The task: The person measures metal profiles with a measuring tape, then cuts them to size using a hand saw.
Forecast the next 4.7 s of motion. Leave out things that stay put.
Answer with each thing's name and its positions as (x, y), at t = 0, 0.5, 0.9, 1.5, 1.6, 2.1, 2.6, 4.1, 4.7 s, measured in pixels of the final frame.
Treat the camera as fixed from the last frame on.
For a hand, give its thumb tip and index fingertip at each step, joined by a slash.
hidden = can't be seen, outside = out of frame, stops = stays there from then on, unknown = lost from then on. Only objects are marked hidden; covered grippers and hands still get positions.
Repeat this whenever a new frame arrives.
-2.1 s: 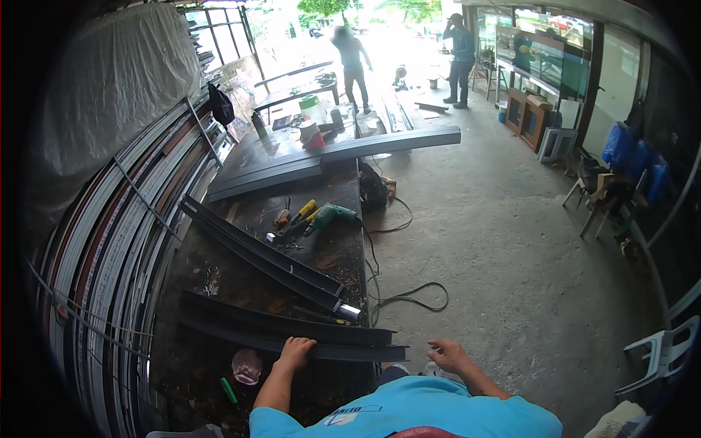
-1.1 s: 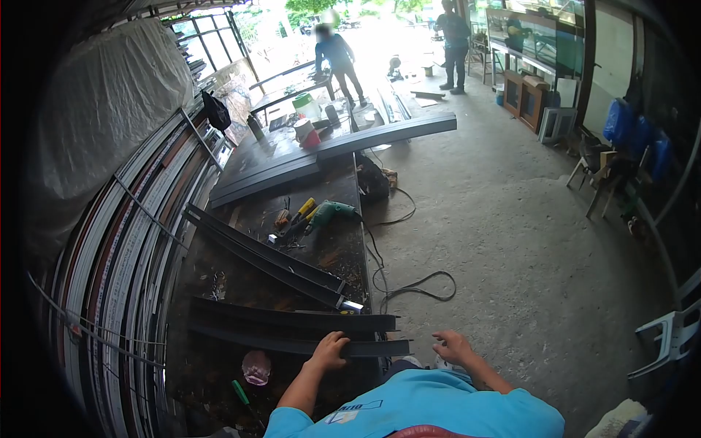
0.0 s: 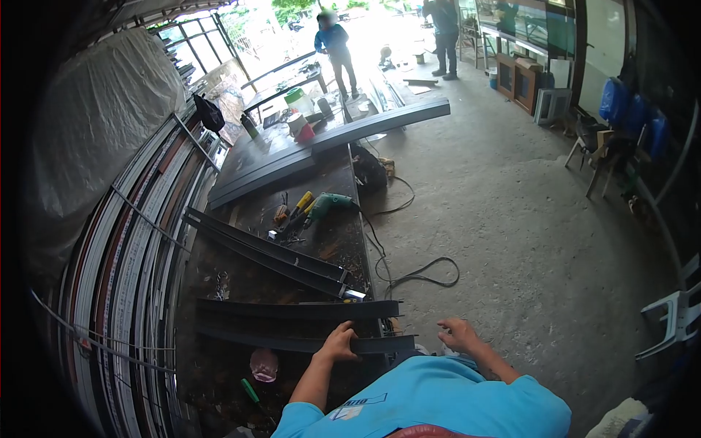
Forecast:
left hand: (358, 359)/(355, 338) (371, 354)/(363, 337) (374, 347)/(364, 337) (371, 342)/(364, 339) unknown

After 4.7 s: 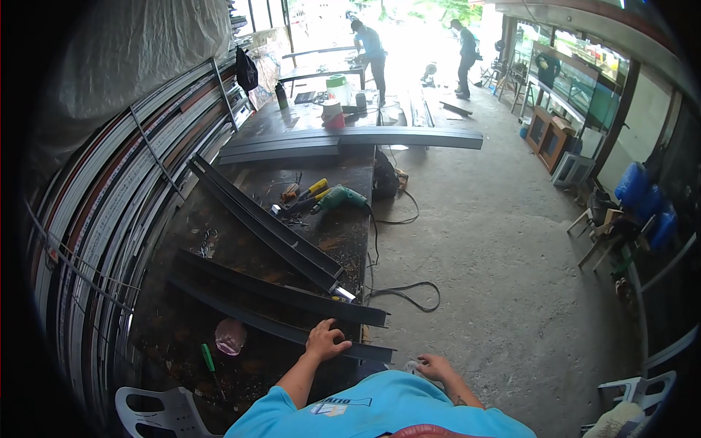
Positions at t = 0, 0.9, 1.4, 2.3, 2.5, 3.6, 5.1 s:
right hand: (417, 368)/(419, 358) (416, 368)/(417, 359) (417, 372)/(418, 361) (426, 400)/(421, 381) (429, 405)/(421, 382) (452, 377)/(446, 363) (327, 297)/(328, 297)

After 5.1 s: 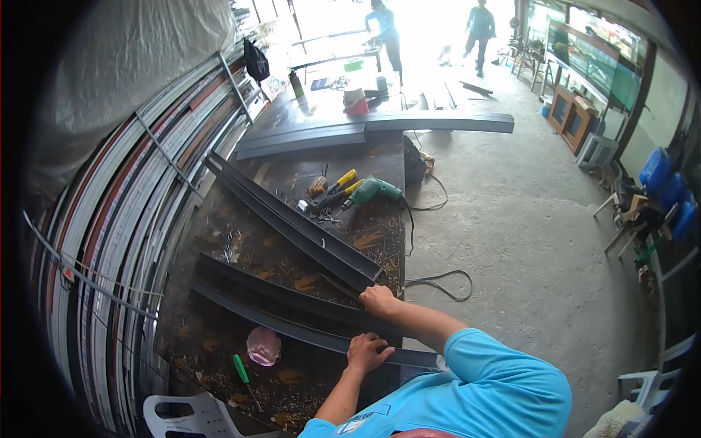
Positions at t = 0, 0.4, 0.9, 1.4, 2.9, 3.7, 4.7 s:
black metal profile: (308, 336) (311, 337) (323, 334) (323, 343) (334, 326) stops
flat metal file with black and yellow handle: (350, 292) (370, 303) (474, 331) (479, 350) (435, 358) (431, 355) (428, 347)
left hand: (393, 351)/(386, 345) (394, 351)/(386, 346) (391, 346)/(383, 339) (383, 352)/(379, 348) (404, 324)/(399, 326) stops
right hand: (368, 303)/(369, 302) (383, 310)/(381, 301) (474, 346)/(467, 341) (481, 357)/(471, 360) (434, 357)/(439, 363) (429, 354)/(436, 360) (428, 346)/(435, 352)

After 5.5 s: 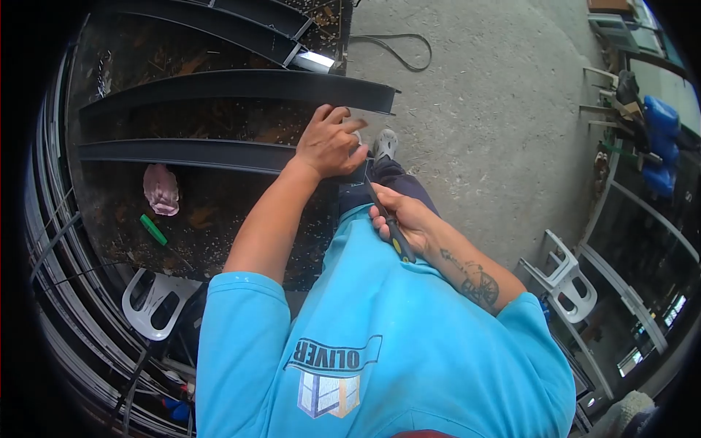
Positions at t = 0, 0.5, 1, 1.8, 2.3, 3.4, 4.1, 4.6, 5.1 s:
black metal profile: (219, 154) (183, 156) (177, 164) (174, 168) (175, 165) (169, 161) (170, 160) (169, 161) hidden
flat metal file with black and yellow handle: (382, 211) (369, 190) (367, 184) (369, 176) (369, 181) (370, 191) stops
left hand: (363, 144)/(351, 141) (355, 144)/(341, 142) (368, 156)/(343, 145) (370, 155)/(349, 139) (354, 151)/(349, 140) (351, 161)/(342, 145) stops
right hand: (382, 194)/(368, 184) (363, 179)/(358, 189) (366, 176)/(359, 186) (370, 171)/(365, 182) (365, 177)/(359, 186) stops

